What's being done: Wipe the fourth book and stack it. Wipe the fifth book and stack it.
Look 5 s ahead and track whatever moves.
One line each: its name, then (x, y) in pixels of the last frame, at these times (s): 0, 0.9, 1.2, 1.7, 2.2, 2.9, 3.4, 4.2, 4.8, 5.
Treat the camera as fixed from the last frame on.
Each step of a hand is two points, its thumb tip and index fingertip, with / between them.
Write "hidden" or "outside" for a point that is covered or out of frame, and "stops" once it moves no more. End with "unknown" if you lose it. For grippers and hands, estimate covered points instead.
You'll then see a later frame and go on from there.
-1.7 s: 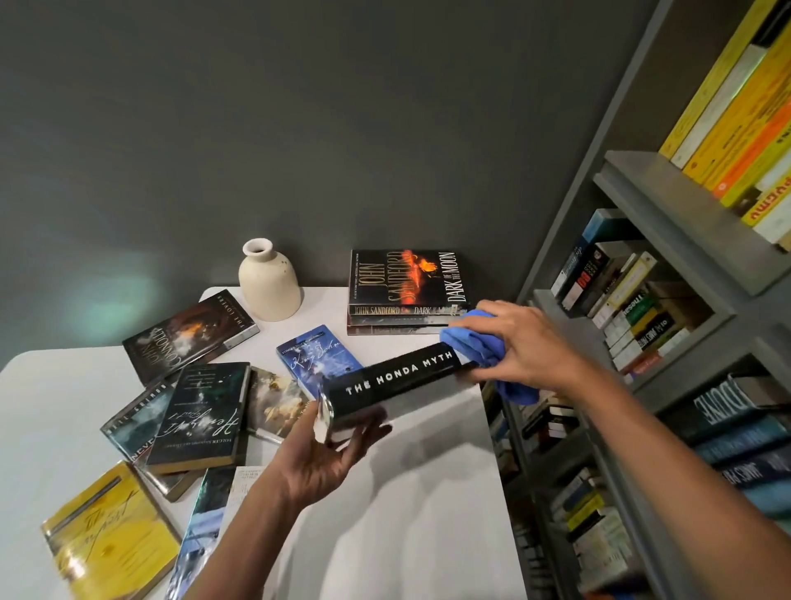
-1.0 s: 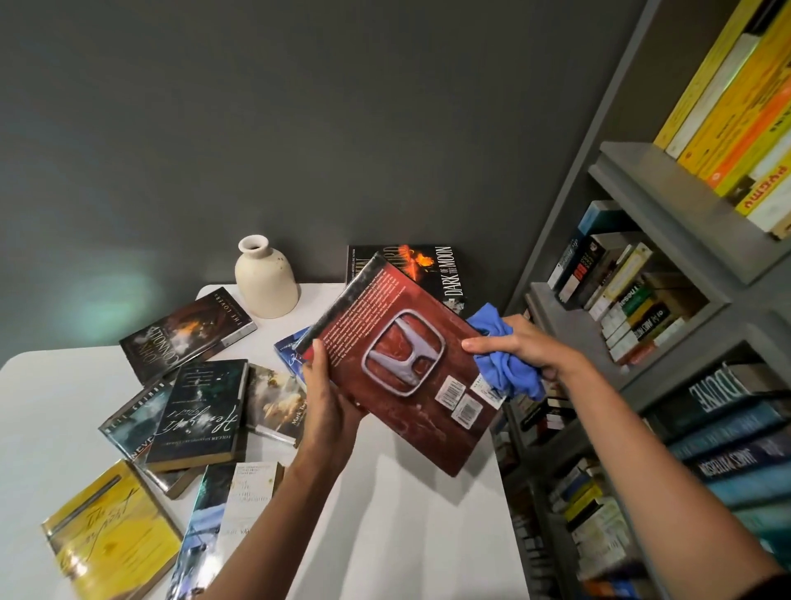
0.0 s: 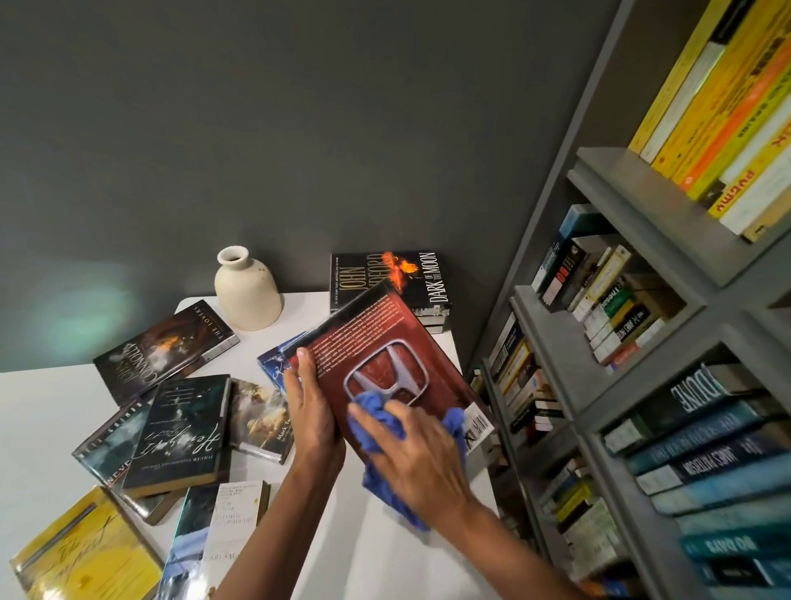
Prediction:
red The Honda Myth book: (386, 386) (369, 344) (376, 341) (386, 294) (388, 260) (390, 268) stops
blue cleaning cloth: (393, 452) (448, 369) (452, 370) (476, 337) (455, 297) (464, 311) (462, 312) (463, 343) (261, 351) (249, 354)
left hand: (309, 351)/(322, 353) (271, 299)/(329, 331) (321, 336)/(334, 334) (331, 288)/(331, 298) (342, 265)/(346, 269) (360, 309)/(337, 259) (355, 317)/(335, 263) (324, 326)/(311, 284) (100, 374)/(101, 378) (121, 376)/(125, 399)
right hand: (368, 435)/(361, 398) (425, 390)/(431, 333) (441, 392)/(444, 343) (456, 303)/(461, 306) (441, 277)/(447, 277) (439, 301)/(455, 295) (442, 306)/(457, 297) (442, 325)/(456, 322) (225, 341)/(252, 332) (214, 348)/(239, 339)

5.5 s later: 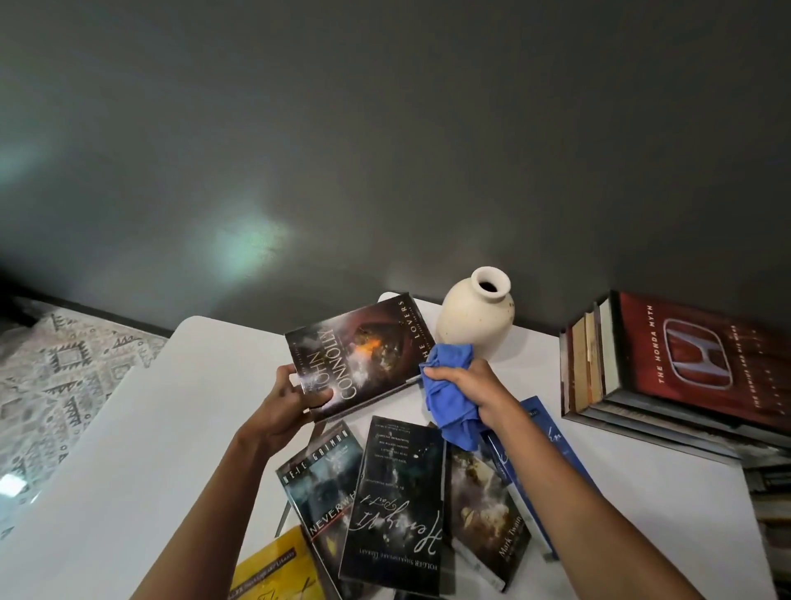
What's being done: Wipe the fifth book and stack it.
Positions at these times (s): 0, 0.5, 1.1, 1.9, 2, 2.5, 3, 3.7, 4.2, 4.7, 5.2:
dark John Connolly book: (363, 354) (410, 416) outside outside outside outside outside outside outside outside outside
blue cleaning cloth: (451, 396) (563, 473) outside outside outside outside outside outside outside outside outside
left hand: (329, 398)/(314, 374) (376, 477)/(361, 408) outside/(597, 541) outside/(716, 595) outside/(701, 592) outside outside outside outside/(711, 572) outside/(716, 574) outside/(703, 564)
right hand: (425, 372)/(434, 368) (515, 435)/(522, 418) outside outside outside outside outside/(780, 579) outside outside outside outside

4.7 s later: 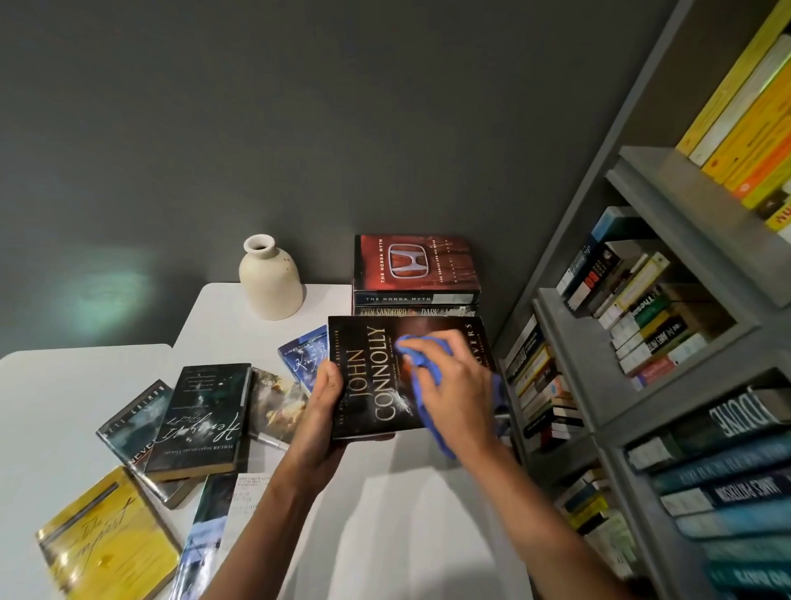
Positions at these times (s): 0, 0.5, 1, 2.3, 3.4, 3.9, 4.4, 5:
dark John Connolly book: (412, 376) (417, 372) (397, 346) (426, 371) (410, 363) (405, 392) (402, 414) (404, 419)
blue cleaning cloth: (426, 386) (400, 392) (420, 397) (376, 391) (382, 395) (390, 381) (426, 391) (407, 370)
left hand: (341, 356)/(368, 361) (346, 358)/(367, 362) (338, 354)/(348, 350) (326, 364)/(379, 367) (334, 345)/(351, 346) (344, 359)/(349, 351) (341, 368)/(358, 372) (330, 345)/(347, 350)
right hand: (414, 363)/(400, 341) (388, 382)/(374, 355) (410, 381)/(391, 358) (368, 390)/(342, 373) (372, 378)/(356, 351) (371, 369)/(360, 342) (394, 344)/(411, 337) (391, 337)/(388, 329)

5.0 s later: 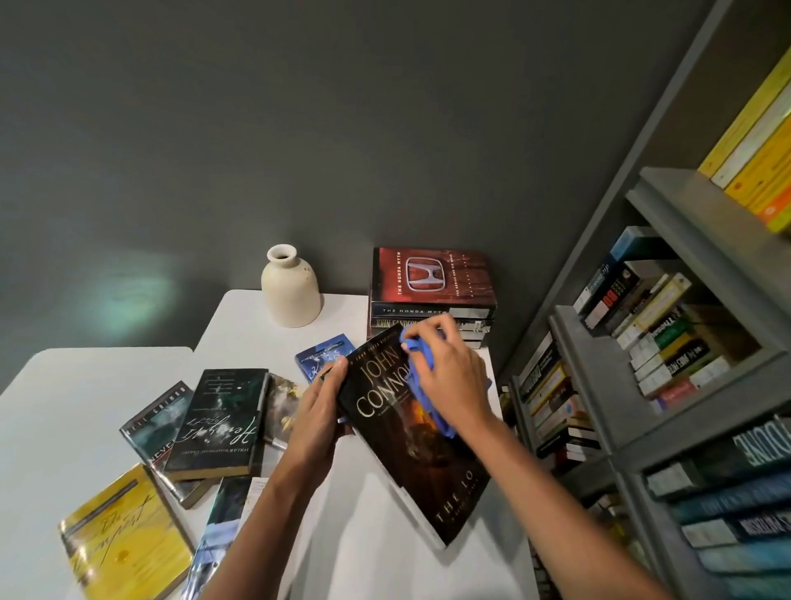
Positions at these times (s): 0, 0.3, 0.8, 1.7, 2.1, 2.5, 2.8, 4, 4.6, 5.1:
dark John Connolly book: (418, 430) (393, 428) (409, 410) (399, 387) (408, 372) (396, 370) (395, 372) (420, 400) (428, 419) (420, 381)
blue cleaning cloth: (423, 381) (406, 424) (475, 431) (415, 401) (391, 439) (392, 438) (413, 393) (440, 325) (402, 334) (384, 377)
left hand: (348, 353)/(364, 360) (348, 339)/(357, 352) (351, 351)/(356, 360) (356, 356)/(367, 372) (357, 346)/(367, 359) (339, 350)/(356, 363) (345, 351)/(359, 361) (374, 361)/(396, 352) (386, 369)/(405, 357) (369, 360)/(384, 345)
right hand: (408, 348)/(405, 340) (359, 435)/(393, 378) (448, 397)/(445, 383) (403, 406)/(398, 397) (377, 453)/(367, 438) (383, 440)/(385, 414) (399, 387)/(406, 370) (431, 310)/(434, 293) (393, 321)/(389, 299) (374, 377)/(374, 350)

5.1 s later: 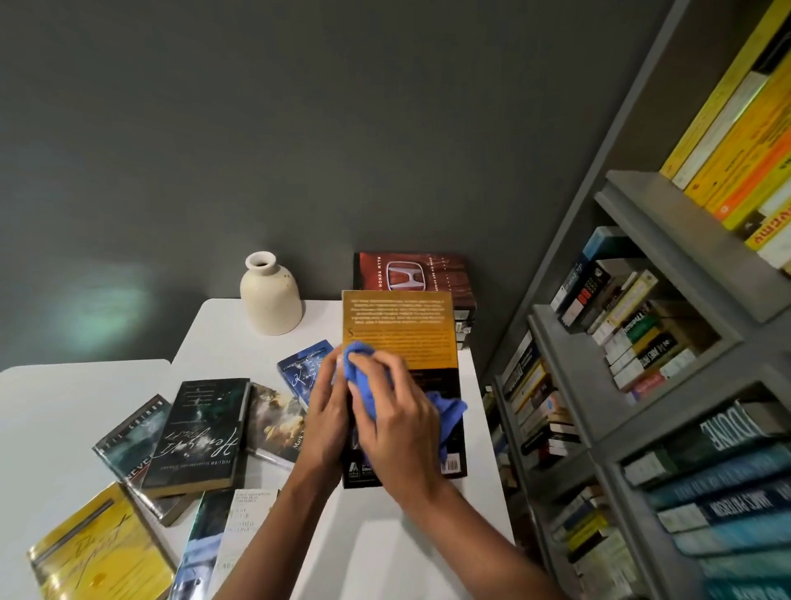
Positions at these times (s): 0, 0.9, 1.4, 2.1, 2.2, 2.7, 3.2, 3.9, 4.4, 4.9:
dark John Connolly book: (402, 384) (395, 387) (373, 376) (372, 349) (383, 334) (399, 341) (422, 268) (417, 276) stops
blue cleaning cloth: (366, 381) (379, 347) (445, 422) (461, 445) (465, 417) (476, 369) (497, 322) (496, 332) (492, 332) (487, 331)
left hand: (351, 365)/(365, 350) (348, 357)/(364, 350) (324, 355)/(344, 358) (325, 336)/(348, 330) (325, 327)/(351, 330) (348, 333)/(363, 332) (372, 269)/(376, 265) (379, 309)/(367, 272) (377, 306)/(369, 270) (375, 303)/(371, 269)
right hand: (355, 381)/(355, 355) (371, 342)/(367, 322) (448, 387)/(440, 373) (409, 414)/(412, 383) (425, 395)/(427, 367) (454, 391)/(459, 352) (479, 292)/(493, 282) (469, 319)/(482, 296) (471, 302)/(481, 298) (475, 303)/(482, 303)

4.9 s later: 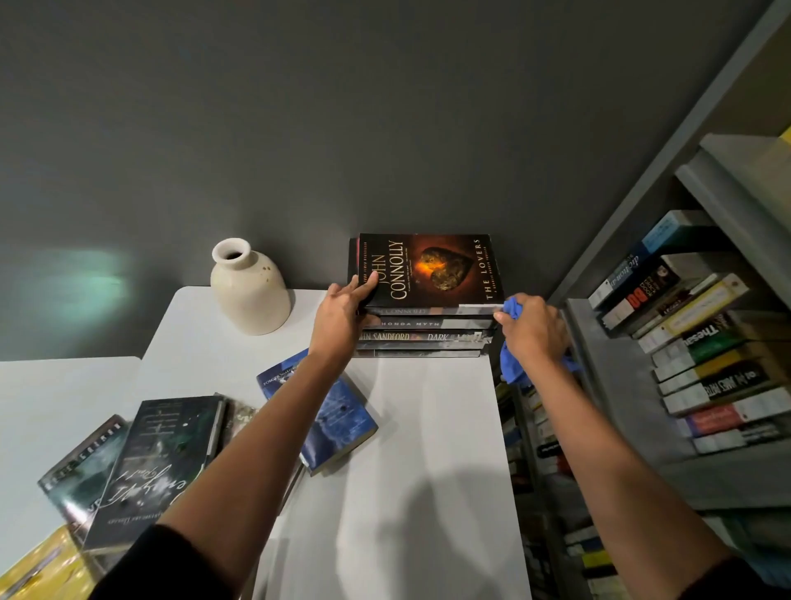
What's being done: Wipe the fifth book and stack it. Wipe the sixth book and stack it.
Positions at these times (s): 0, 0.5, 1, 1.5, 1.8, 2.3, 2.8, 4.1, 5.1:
dark green Henry IV book: (154, 468) (154, 468) (154, 468) (154, 468) (169, 468) (173, 449) (168, 442) (162, 474) (176, 501)
blue cleaning cloth: (513, 346) (518, 350) (443, 417) (309, 566) (269, 577) (214, 572) outside (190, 565) (223, 511)
left hand: (373, 310)/(369, 265) (375, 310)/(370, 264) (266, 391)/(264, 363) (84, 539)/(82, 527) (100, 530)/(107, 561) (93, 513)/(98, 520) (1, 474)/(59, 453) outside/(43, 478) (31, 489)/(52, 509)
right hand: (499, 309)/(509, 309) (499, 312)/(508, 309) (410, 383)/(433, 374) (239, 524)/(285, 521) (207, 530)/(232, 526) (165, 527)/(188, 515) (92, 558)/(161, 541) (177, 534)/(167, 497) (207, 490)/(209, 457)

